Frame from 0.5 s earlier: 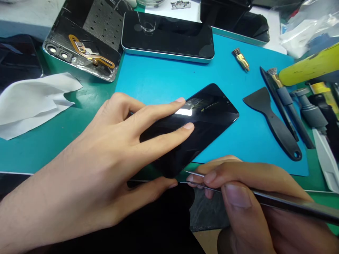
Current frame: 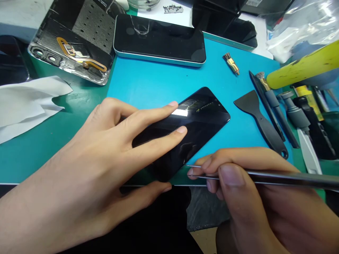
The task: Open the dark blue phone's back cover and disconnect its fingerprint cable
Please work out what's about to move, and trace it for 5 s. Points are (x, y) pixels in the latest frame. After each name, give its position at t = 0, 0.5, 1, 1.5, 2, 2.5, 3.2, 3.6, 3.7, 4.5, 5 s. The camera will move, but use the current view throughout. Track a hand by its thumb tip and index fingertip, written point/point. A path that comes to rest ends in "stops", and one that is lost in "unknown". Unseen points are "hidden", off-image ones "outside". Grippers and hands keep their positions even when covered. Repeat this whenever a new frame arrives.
long metal tweezers: (262, 177) (270, 160) (269, 164) (269, 148) (278, 137) (275, 135) (251, 150) (244, 155) (245, 151) (255, 150) (249, 158)
right hand: (213, 169)/(207, 172) (212, 164)/(210, 159) (213, 163)/(211, 164) (221, 144)/(206, 160) (222, 139)/(212, 182) (221, 136)/(211, 174) (215, 138)/(206, 168) (213, 148)/(201, 171) (213, 144)/(202, 168) (199, 161)/(205, 170) (208, 149)/(203, 189)

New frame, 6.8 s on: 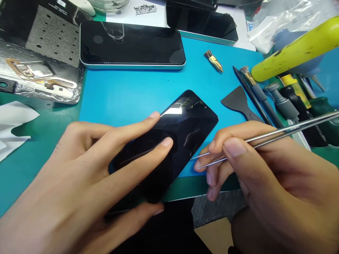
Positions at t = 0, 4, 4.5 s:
long metal tweezers: (264, 139) hidden (265, 124)
left hand: (154, 200)/(172, 139) (147, 180)/(174, 145) (147, 181)/(174, 149)

